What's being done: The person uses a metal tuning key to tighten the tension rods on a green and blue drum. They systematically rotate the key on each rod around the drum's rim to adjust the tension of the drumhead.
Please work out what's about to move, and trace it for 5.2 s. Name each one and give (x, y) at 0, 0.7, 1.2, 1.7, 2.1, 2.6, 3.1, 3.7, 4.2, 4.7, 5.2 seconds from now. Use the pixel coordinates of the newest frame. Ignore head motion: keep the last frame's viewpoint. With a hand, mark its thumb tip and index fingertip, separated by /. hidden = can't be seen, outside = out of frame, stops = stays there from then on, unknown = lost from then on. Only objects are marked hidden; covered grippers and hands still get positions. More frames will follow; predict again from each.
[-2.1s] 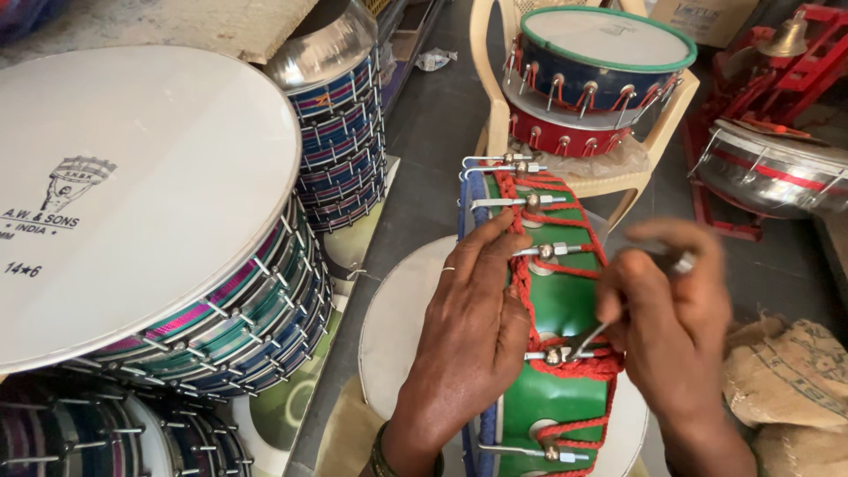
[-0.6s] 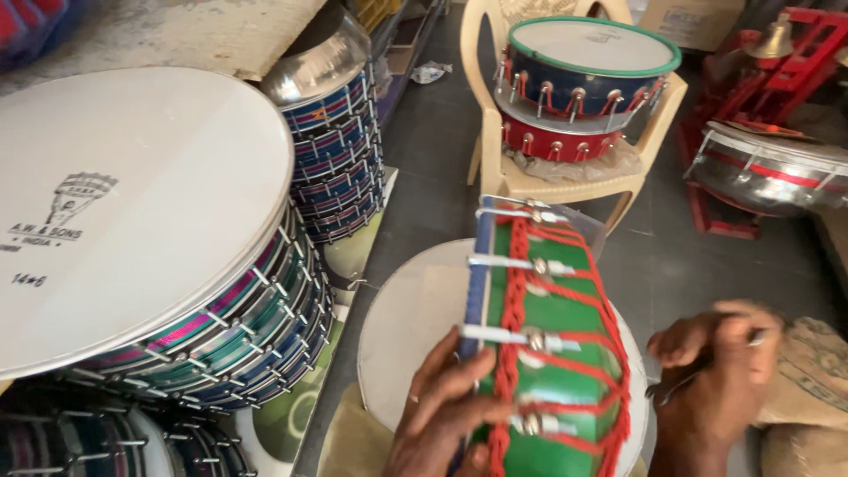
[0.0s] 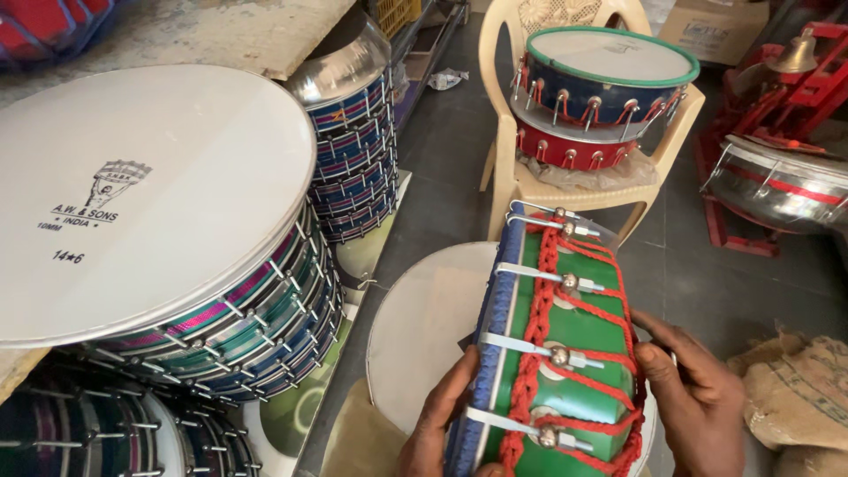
green drum with blue rim and red rope: (556, 355) (535, 353) (529, 336) (524, 337) (524, 341) (533, 349) (536, 340) (542, 336) (536, 325) (546, 320) (549, 306)
metal tuning wrench: (682, 345) (648, 325) (653, 324) (650, 322) (728, 393) (623, 451) (603, 409) (614, 335) (612, 372) (612, 275) (635, 333)
left hand: (498, 460)/(468, 365) (471, 445)/(455, 371) (461, 440)/(446, 376) (468, 402)/(441, 315) (477, 344)/(495, 332) (502, 357)/(519, 341) (510, 327)/(521, 306) (521, 334)/(527, 304) (515, 309)/(519, 285) (526, 283)/(533, 256) (528, 273)/(538, 249)
right hand: (639, 348)/(637, 312) (606, 310)/(600, 302) (614, 306)/(610, 295) (608, 301)/(605, 290) (843, 386)/(810, 412) outside (638, 473)/(659, 446) (614, 271)/(628, 267) (672, 388)/(670, 363) (609, 226)/(606, 204) (646, 315)/(669, 295)

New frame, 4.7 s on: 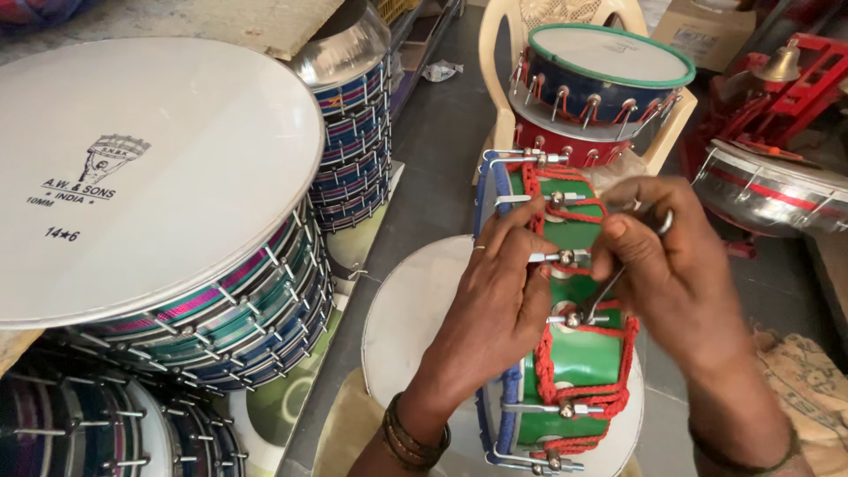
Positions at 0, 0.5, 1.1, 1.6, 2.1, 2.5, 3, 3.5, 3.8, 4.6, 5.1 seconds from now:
green drum with blue rim and red rope: (556, 311) (560, 299) (553, 288) (557, 294) (559, 296) (561, 304) (558, 300) (562, 300) (557, 299) (559, 305) (547, 305)
metal tuning wrench: (623, 270) (645, 327) (651, 341) (627, 259) (640, 331) (638, 269) (645, 291) (663, 340) (642, 292) (647, 281) (686, 326)
left hand: (538, 275)/(547, 249) (540, 265)/(551, 242) (528, 268)/(544, 248) (539, 260)/(554, 237) (538, 262)/(552, 240) (538, 264)/(553, 240) (533, 265)/(551, 240) (529, 267)/(548, 243) (533, 267)/(551, 242) (531, 270)/(550, 245) (512, 317)/(531, 290)
right hand: (623, 223)/(619, 201) (657, 310)/(681, 291) (722, 370)/(697, 331) (621, 210)/(624, 201) (639, 316)/(640, 311) (653, 229)/(655, 205) (646, 260)/(668, 242) (656, 312)/(674, 295) (641, 264)/(662, 249) (651, 255)/(666, 244) (710, 321)/(739, 338)

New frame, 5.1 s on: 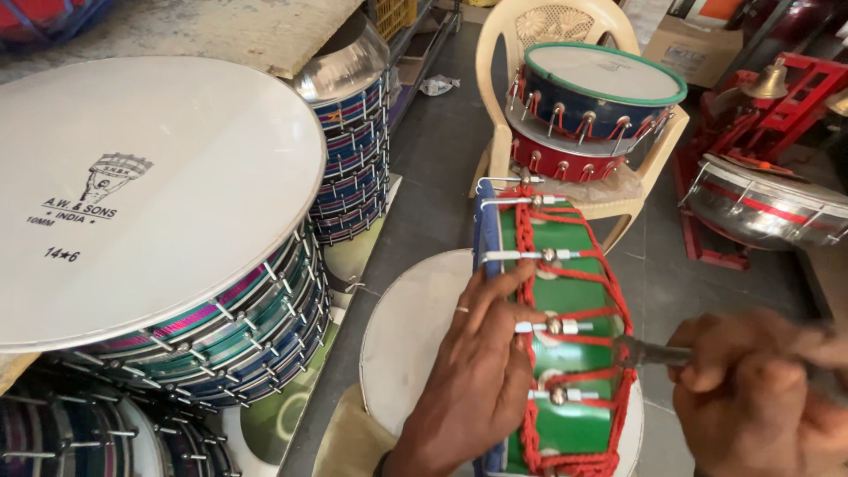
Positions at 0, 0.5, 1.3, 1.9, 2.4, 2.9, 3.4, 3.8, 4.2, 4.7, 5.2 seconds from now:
green drum with blue rim and red rope: (554, 334) (568, 351) (577, 350) (569, 347) (570, 349) (581, 354) (592, 356) (589, 359) (590, 356) stops
metal tuning wrench: (696, 358) (673, 363) (699, 388) (641, 413) (702, 339) (682, 390) (675, 446) (663, 354) (667, 429) (668, 344) (699, 411)
left hand: (519, 345)/(537, 318) (556, 409)/(577, 386) (565, 398)/(581, 385) (548, 387)/(563, 369) (547, 385)/(558, 369) (562, 397)/(574, 383) (576, 403)/(588, 397) (577, 401)/(589, 390) (570, 395)/(588, 388) (574, 401)/(592, 380) (577, 405)/(591, 385)
right hand: (720, 354)/(750, 371) (675, 340)/(680, 319) (708, 373)/(706, 373) (650, 471)/(669, 470) (745, 311)/(733, 283) (689, 372)/(688, 351) outside (679, 314)/(666, 285) (697, 447)/(688, 437) (687, 300)/(678, 276) (724, 395)/(758, 362)

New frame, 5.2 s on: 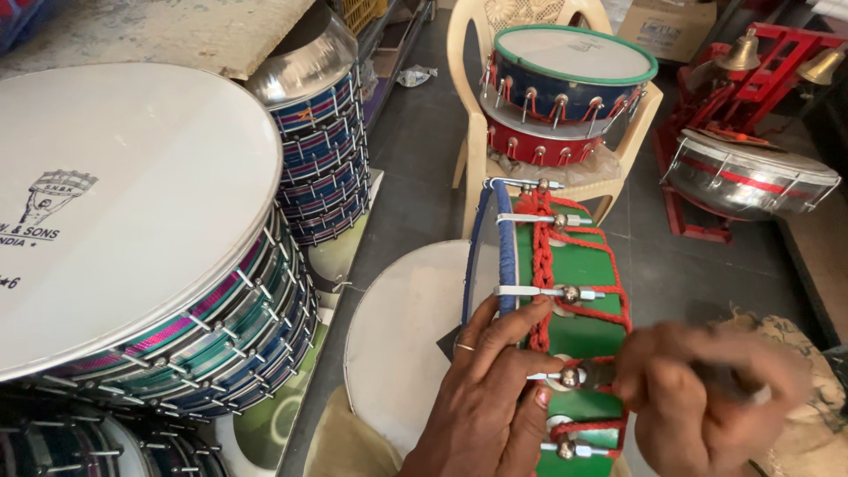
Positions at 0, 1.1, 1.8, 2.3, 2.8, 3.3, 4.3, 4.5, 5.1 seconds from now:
green drum with blue rim and red rope: (549, 334) (547, 337) (547, 340) (540, 352) (532, 357) (537, 352) stops
metal tuning wrench: (656, 384) (635, 321) (646, 352) (677, 427) (627, 408) (652, 427) (650, 384) (629, 322) (641, 354)
left hand: (540, 387)/(556, 366) (536, 388)/(551, 364) (538, 393)/(550, 370) (531, 416)/(521, 349) (541, 446)/(533, 391) (533, 436)/(490, 343) (519, 427)/(482, 346) (517, 424)/(477, 342) (525, 428)/(478, 341)
right hand: (679, 367)/(709, 332) (638, 283)/(637, 249) (645, 319)/(661, 281) (685, 460)/(717, 470) (644, 404)/(681, 374) (658, 428)/(640, 404) (675, 362)/(680, 363) (659, 279)/(641, 246) (658, 331)/(662, 287)

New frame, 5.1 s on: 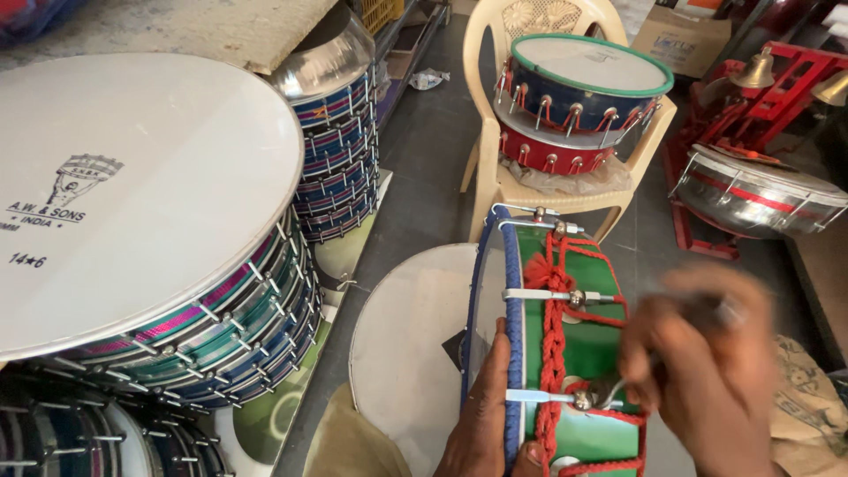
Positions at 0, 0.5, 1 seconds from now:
metal tuning wrench: (656, 358) (644, 437) (690, 367)
right hand: (674, 335)/(679, 292) (657, 469)/(653, 451) (765, 354)/(731, 352)

